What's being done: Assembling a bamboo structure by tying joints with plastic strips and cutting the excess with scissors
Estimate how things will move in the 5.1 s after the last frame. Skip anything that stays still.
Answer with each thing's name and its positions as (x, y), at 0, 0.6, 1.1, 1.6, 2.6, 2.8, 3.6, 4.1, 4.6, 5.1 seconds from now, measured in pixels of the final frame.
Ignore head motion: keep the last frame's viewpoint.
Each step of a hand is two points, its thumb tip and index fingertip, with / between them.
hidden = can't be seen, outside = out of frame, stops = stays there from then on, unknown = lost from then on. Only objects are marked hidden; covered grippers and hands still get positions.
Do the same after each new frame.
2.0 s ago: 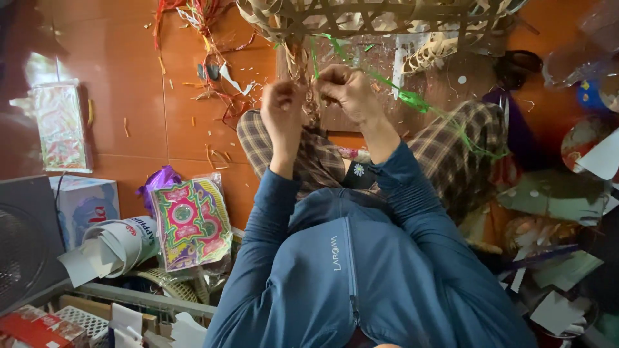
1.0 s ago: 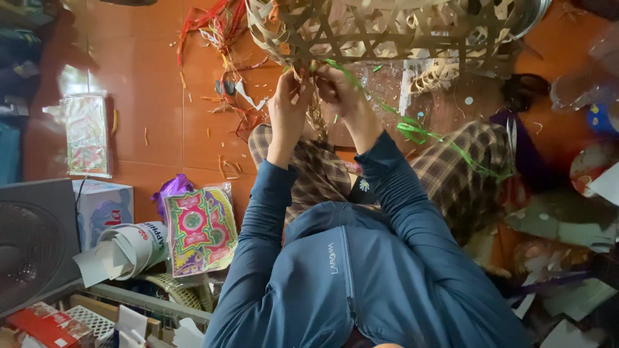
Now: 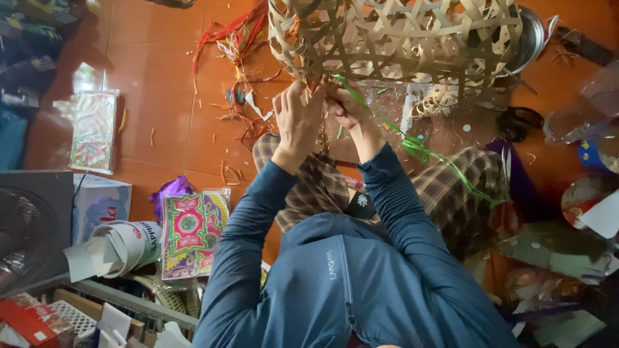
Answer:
woven bamboo animal frame: (387, 41) (384, 28) (384, 28) (386, 28) (387, 13) (386, 12) (379, 9) (380, 6) (394, 13) (383, 9)
long green plastic strip: (415, 147) (412, 146) (411, 143) (411, 148) (417, 133) (413, 143) (407, 148) (415, 140) (418, 149) (428, 173)
left hand: (319, 89)/(321, 89) (318, 79)/(316, 80) (314, 73)/(316, 81) (310, 80)/(315, 80) (317, 64)/(313, 54) (318, 72)/(311, 70) (319, 77)/(318, 77) (326, 63)/(327, 68) (319, 82)/(317, 78) (318, 108)/(316, 104)
right hand: (325, 83)/(335, 89) (322, 79)/(320, 61) (318, 74)/(316, 69) (318, 72)/(316, 65) (323, 65)/(319, 60) (321, 61)/(312, 55) (313, 66)/(308, 55) (306, 66)/(303, 53) (347, 93)/(349, 83) (345, 77)/(343, 80)

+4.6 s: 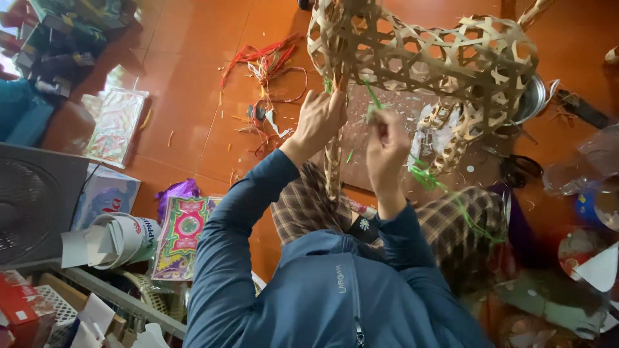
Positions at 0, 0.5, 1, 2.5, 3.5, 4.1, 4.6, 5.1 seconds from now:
woven bamboo animal frame: (416, 58) (408, 52) (399, 62) (417, 75) (419, 94) (424, 98) (414, 93) (414, 90)
long green plastic strip: (424, 175) (431, 197) (435, 202) (376, 166) (381, 180) (459, 219) (426, 197) (434, 189)
left hand: (342, 105)/(342, 100) (338, 126)/(336, 122) (353, 112)/(352, 106) (348, 116)/(343, 121) (348, 150)/(353, 147) (362, 144)/(370, 146) (360, 128)/(367, 132) (369, 138)/(366, 140)
right hand: (368, 115)/(370, 108) (368, 101)/(366, 104) (361, 114)/(360, 116) (372, 113)/(373, 117) (389, 146)/(384, 151) (371, 158)/(371, 159) (369, 149)/(370, 150) (370, 136)/(374, 134)

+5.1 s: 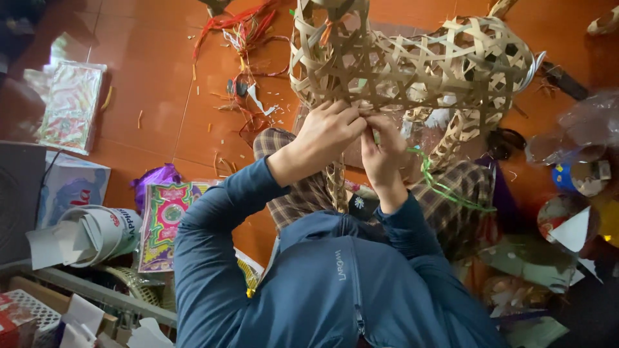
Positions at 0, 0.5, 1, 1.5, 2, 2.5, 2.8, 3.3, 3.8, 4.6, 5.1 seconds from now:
woven bamboo animal frame: (406, 70) (400, 70) (401, 72) (409, 75) (431, 79) (419, 77) (407, 81) (383, 75) (393, 72) (409, 53) (406, 56)
long green plastic strip: (427, 174) (423, 176) (416, 185) (429, 184) (413, 189) (415, 177) stops
red-handled scissors: hidden hidden hidden hidden hidden (502, 246) (502, 246) (502, 246) (502, 246) (524, 222) (473, 193)
left hand: (360, 124)/(357, 126) (348, 118)/(370, 99) (343, 120)/(349, 126) (340, 138)/(337, 141) (357, 161)/(351, 133) (340, 124)/(348, 86) (341, 128)/(346, 90) (344, 126)/(343, 114) (342, 131)/(336, 108) (361, 101)/(345, 114) (366, 105)/(350, 99)
right hand: (360, 120)/(364, 118) (352, 121)/(354, 123) (355, 119)/(349, 115) (378, 116)/(381, 120) (345, 158)/(340, 151) (422, 161)/(423, 153) (443, 114)/(448, 115) (451, 121)/(458, 122) (468, 152)/(490, 139) (519, 231)/(528, 223) (468, 201)/(471, 180)

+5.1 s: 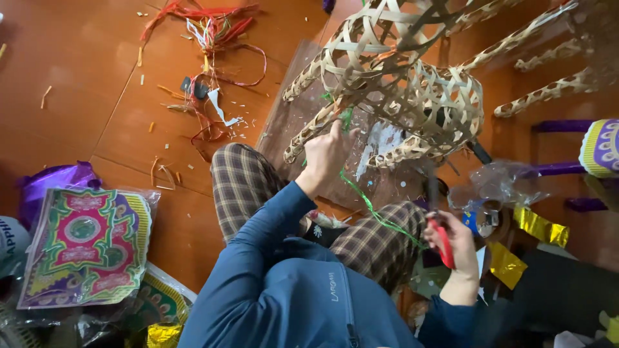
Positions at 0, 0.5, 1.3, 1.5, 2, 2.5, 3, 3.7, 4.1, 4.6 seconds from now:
woven bamboo animal frame: (401, 97) (402, 108) (406, 118) (414, 121) (416, 129) (421, 126) (421, 126) (402, 124) (393, 132) (417, 139)
long green plastic strip: (372, 211) (370, 200) (382, 202) (386, 202) (376, 195) (324, 163) (253, 207) stops
red-handled scissors: (439, 227) (390, 186) (367, 168) (372, 170) (363, 164) (380, 225) (429, 297) (444, 308) stops
left hand: (356, 132)/(341, 124) (339, 133)/(336, 133) (336, 133)/(335, 142) (336, 134)/(338, 143) (336, 138)/(338, 147) (238, 132)/(244, 129) (168, 171)/(142, 151) (336, 72)/(341, 42) (354, 70)/(356, 60) (414, 109)/(419, 105)
right hand: (427, 233)/(430, 215) (383, 207)/(377, 185) (351, 185)/(348, 161) (356, 183)/(353, 160) (342, 174)/(340, 156) (364, 235)/(361, 218) (429, 297)/(432, 300) (403, 174)/(413, 171) (381, 165)/(380, 165) (372, 148)/(395, 134)

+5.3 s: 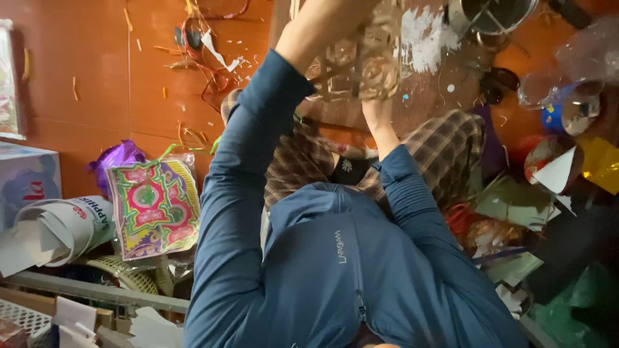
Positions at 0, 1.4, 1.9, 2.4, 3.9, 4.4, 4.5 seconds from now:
woven bamboo animal frame: (363, 53) (351, 95) (365, 66) (352, 53) (283, 34) (311, 35) (316, 36)
right hand: (348, 90)/(353, 80) (367, 74)/(346, 46) (372, 128)/(381, 98) (346, 145)/(347, 135) (337, 105)/(343, 104) (336, 118)/(354, 91) (336, 118)/(351, 94)

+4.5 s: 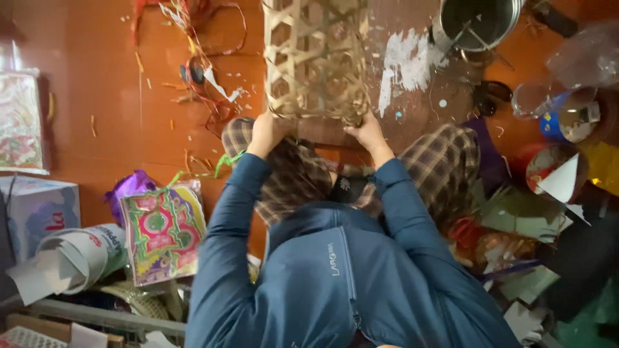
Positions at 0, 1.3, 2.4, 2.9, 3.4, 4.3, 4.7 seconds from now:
woven bamboo animal frame: (315, 56) (331, 6) outside (349, 19) (356, 87) (344, 95) (339, 89)
left hand: (295, 130)/(289, 125) outside (276, 110)/(290, 71) (318, 109)/(312, 82) (321, 105)/(313, 83) (309, 112)/(305, 99) (307, 128)/(301, 119)
right hand: (339, 130)/(352, 106) outside unknown

